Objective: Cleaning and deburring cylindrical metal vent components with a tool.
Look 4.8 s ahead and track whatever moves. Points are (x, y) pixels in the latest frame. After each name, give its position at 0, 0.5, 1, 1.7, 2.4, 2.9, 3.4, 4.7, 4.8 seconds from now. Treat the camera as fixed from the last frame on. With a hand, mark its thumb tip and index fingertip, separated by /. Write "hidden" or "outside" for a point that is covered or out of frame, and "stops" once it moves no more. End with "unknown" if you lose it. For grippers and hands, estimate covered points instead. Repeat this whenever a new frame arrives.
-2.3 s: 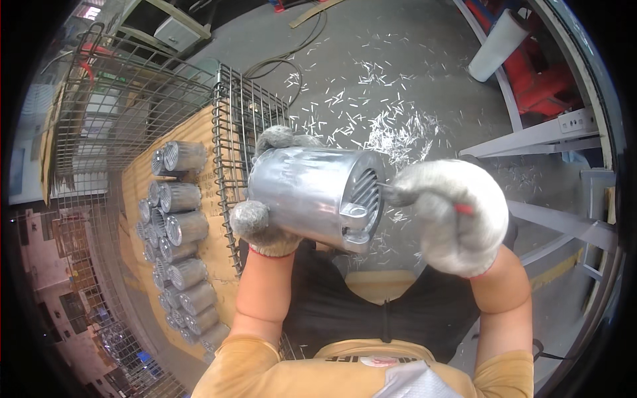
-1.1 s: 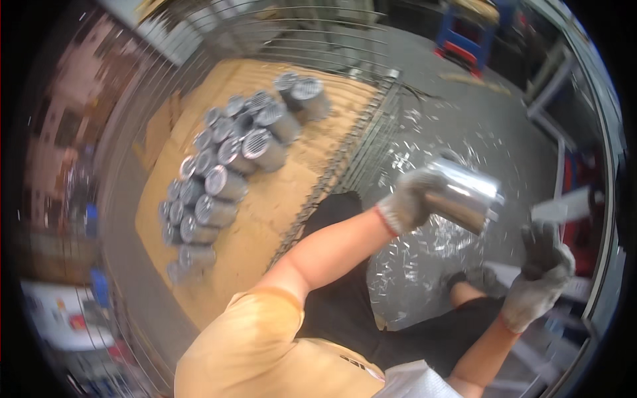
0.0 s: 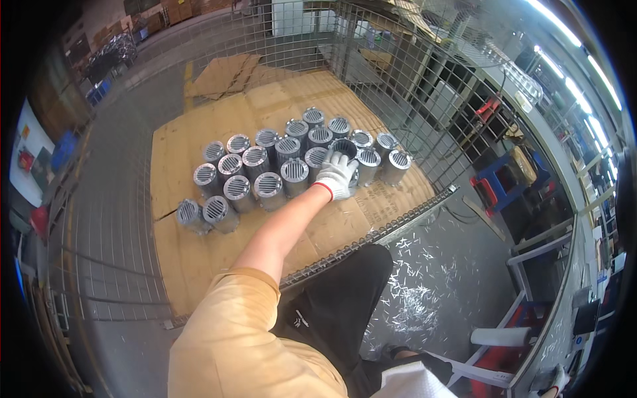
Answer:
slotted metal vent cylinder: (534, 354) (545, 380) stops
slotted metal vent cylinder: (346, 177) (347, 193) (461, 294) (444, 294) (459, 296) (464, 293) (462, 300) (457, 301) (452, 299)
thin red-handled deburring file: hidden hidden hidden (482, 323) (473, 330) (464, 333) hidden (466, 325) (468, 326)
left hand: (353, 190)/(353, 161) (340, 203)/(350, 182) (453, 307)/(477, 250) (423, 242)/(444, 271) (447, 275)/(448, 272) (444, 266)/(454, 269) (441, 254)/(441, 253) (439, 268)/(447, 273) (436, 270)/(444, 269)
right hand: (558, 364)/(563, 367) (540, 314)/(563, 311) (450, 296)/(437, 271) (484, 335)/(490, 325) (491, 338)/(486, 330) (462, 334)/(460, 324) (457, 311)/(451, 298) (498, 333)/(476, 327) (495, 340)/(476, 332)

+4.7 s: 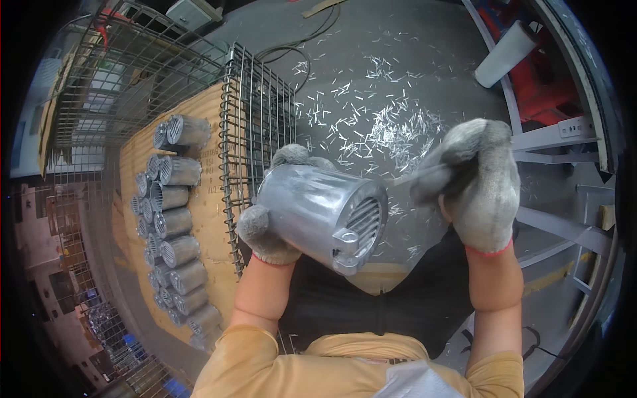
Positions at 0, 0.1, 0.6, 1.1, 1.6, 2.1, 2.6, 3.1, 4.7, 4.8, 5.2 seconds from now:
slotted metal vent cylinder: (322, 216) (321, 214) (322, 211) (322, 209) (327, 207) (326, 205) (311, 203) (288, 167) hidden hidden hidden
thin red-handled deburring file: (428, 174) (428, 184) (419, 206) (410, 228) (415, 223) (417, 217) (425, 226) hidden hidden hidden hidden
left hand: (243, 215)/(302, 152) (250, 217)/(298, 150) (257, 225)/(291, 148) (239, 221)/(292, 148) (233, 214)/(293, 145) (236, 218)/(290, 145) (239, 213)/(285, 141) (272, 176)/(271, 149) (229, 143)/(212, 124) (190, 176)/(168, 166) (205, 270)/(189, 258)
right hand: (506, 120)/(453, 152) (516, 151)/(458, 169) (383, 244)/(387, 215) (417, 244)/(395, 208) (411, 244)/(395, 207) (423, 222)/(395, 211) (420, 237)/(399, 221) (434, 177)/(404, 190) unknown

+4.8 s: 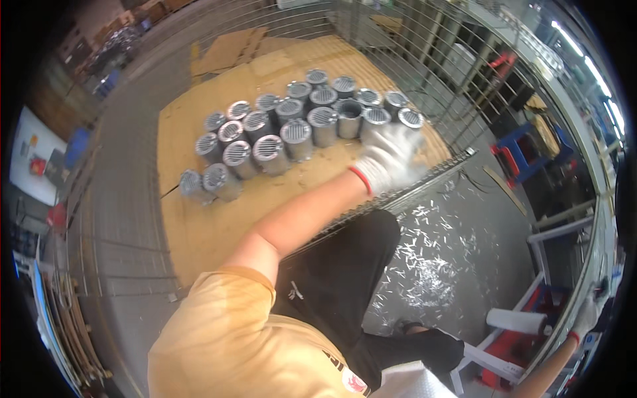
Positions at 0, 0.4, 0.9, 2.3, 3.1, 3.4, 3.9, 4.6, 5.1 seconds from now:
slotted metal vent cylinder: (271, 155) (279, 161) (328, 184) (508, 276) (504, 280) (505, 283) (502, 282) (490, 290) (500, 288)
thin red-handled deburring file: hidden hidden (427, 258) (496, 332) (498, 324) (495, 320) (473, 329) (497, 319) (512, 311)
left hand: (416, 162)/(412, 135) (295, 173)/(296, 151) (320, 179)/(319, 149) (476, 216)/(484, 229) (479, 231)/(487, 236) (480, 233)/(488, 234) (478, 232)/(483, 234) (442, 318)/(508, 270) (479, 247)/(480, 237)

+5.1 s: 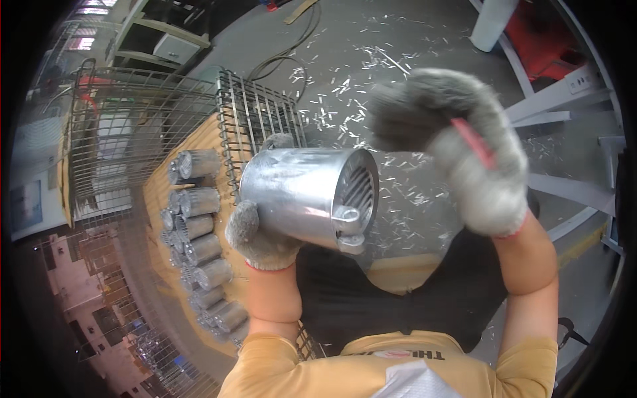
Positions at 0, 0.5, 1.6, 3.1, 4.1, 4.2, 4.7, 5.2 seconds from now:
slotted metal vent cylinder: (309, 197) (305, 197) (297, 201) (254, 164) (298, 193) (299, 193) (305, 189) (293, 185)
thin red-handled deburring file: (433, 102) (434, 179) (423, 162) (404, 124) (435, 167) (435, 183) (402, 182) (388, 147)
left hand: (240, 214)/(281, 142) (238, 196)/(285, 144) (212, 203)/(269, 143) (200, 187)/(223, 142) (199, 201)/(268, 137) (215, 196)/(270, 140) (214, 199)/(277, 139) (233, 201)/(268, 138)
right hand: (446, 147)/(418, 78) (438, 180)/(403, 175) (460, 132)/(417, 147) (429, 110)/(406, 126) (512, 105)/(456, 151) (499, 133)/(453, 152) (426, 188)/(411, 178) (408, 126)/(394, 175)

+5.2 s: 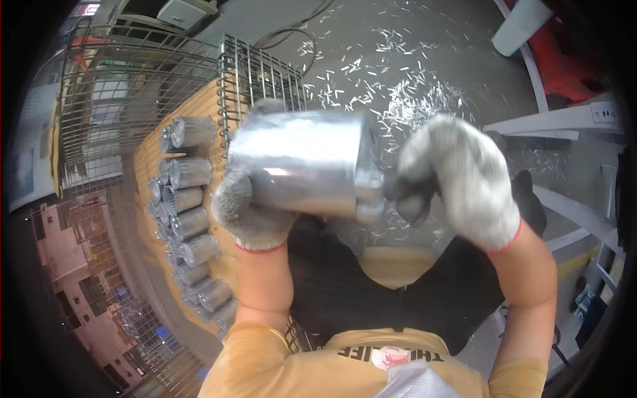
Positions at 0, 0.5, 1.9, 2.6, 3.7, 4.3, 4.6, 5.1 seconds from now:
slotted metal vent cylinder: (304, 164) (297, 148) (368, 136) hidden hidden hidden hidden hidden
slotted metal vent cylinder: (192, 273) (192, 273) (192, 273) (192, 273) (192, 273) (210, 291) (199, 286) (395, 256)
thin red-handled deburring file: (428, 139) (419, 90) hidden hidden hidden hidden (355, 209) (389, 106)
left hand: (233, 178)/(278, 107) (270, 152)/(347, 109) (307, 127)/(354, 112) (302, 109)/(328, 87) (272, 140)/(269, 114) (223, 279)/(202, 278) (215, 283)/(186, 274) (309, 301)/(233, 158)
right hand: (451, 120)/(422, 169) (403, 245)/(416, 94) (363, 175)/(391, 78) unknown

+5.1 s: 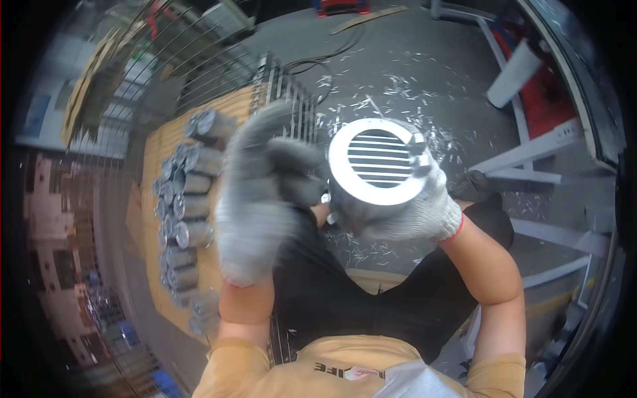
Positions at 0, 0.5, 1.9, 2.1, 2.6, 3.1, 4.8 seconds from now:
slotted metal vent cylinder: (376, 174) (355, 206) (329, 223) (328, 225) (324, 218) (327, 216) (350, 157)
thin red-handled deburring file: (380, 113) (404, 174) (406, 190) (407, 204) (398, 184) (398, 206) (402, 123)
left hand: (321, 190)/(286, 115) (307, 217)/(362, 189) (284, 217)/(325, 205) (279, 223)/(319, 198) (270, 216)/(324, 198) (288, 212)/(322, 193) (316, 135)/(370, 136)
right hand: (357, 219)/(369, 138) (402, 185)/(391, 159) (428, 169)/(408, 171) (413, 208)/(395, 195) (412, 164)/(399, 180) (416, 209)/(390, 202) (403, 142)/(386, 127)

